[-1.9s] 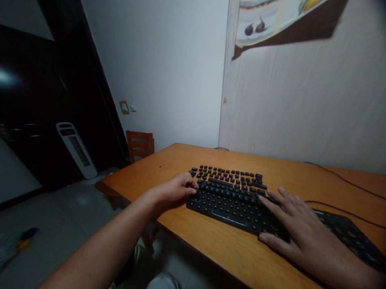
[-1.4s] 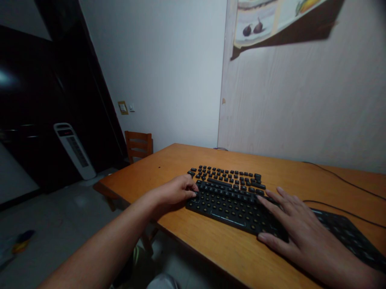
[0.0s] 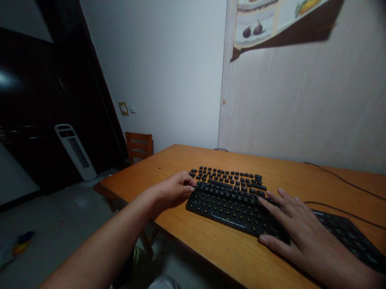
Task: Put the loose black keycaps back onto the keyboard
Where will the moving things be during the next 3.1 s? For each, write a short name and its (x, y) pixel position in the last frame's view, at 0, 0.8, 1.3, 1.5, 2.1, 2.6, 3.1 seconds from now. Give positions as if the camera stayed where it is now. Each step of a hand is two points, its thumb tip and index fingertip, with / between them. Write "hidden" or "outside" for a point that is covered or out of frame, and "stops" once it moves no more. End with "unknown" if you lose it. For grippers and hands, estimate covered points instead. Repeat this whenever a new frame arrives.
right hand: (265, 236)/(260, 201) (265, 237)/(261, 202) (259, 238)/(248, 208) (237, 219)/(228, 204) (205, 195)/(204, 194) (204, 191)/(204, 192) (202, 193)/(205, 196)

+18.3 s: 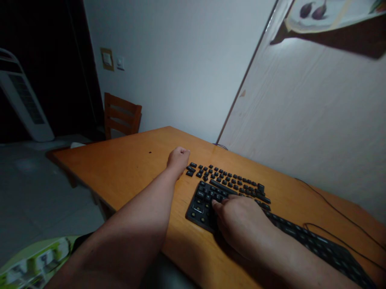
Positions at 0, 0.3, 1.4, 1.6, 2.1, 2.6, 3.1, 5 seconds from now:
right hand: (220, 209)/(217, 214) (227, 205)/(222, 211) (219, 203)/(219, 201) (220, 203)/(219, 200) (219, 205)/(217, 203) (218, 204)/(219, 204) (222, 201)/(221, 207) (231, 201)/(218, 200)

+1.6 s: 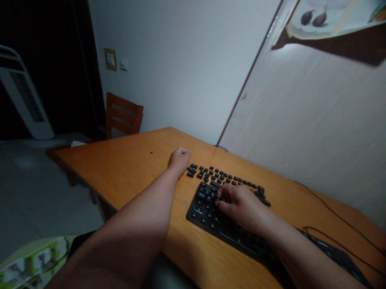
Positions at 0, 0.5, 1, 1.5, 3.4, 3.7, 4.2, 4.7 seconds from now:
right hand: (220, 205)/(219, 202) (219, 206)/(218, 204) (219, 206)/(220, 205) (222, 203)/(222, 208) (231, 203)/(218, 201) (232, 206)/(220, 205) (231, 207)/(220, 210) (231, 211)/(219, 212)

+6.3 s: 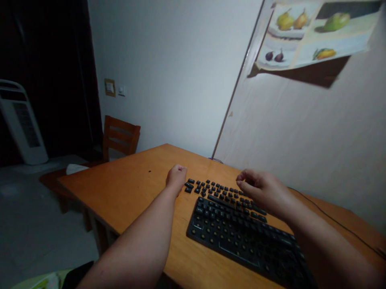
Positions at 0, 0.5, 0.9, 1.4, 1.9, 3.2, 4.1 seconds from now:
right hand: (239, 183)/(238, 186) (213, 179)/(215, 177) (209, 181)/(210, 179) (208, 181)/(210, 179) (207, 181)/(208, 179) (207, 180)/(209, 179) (226, 222)/(224, 222)

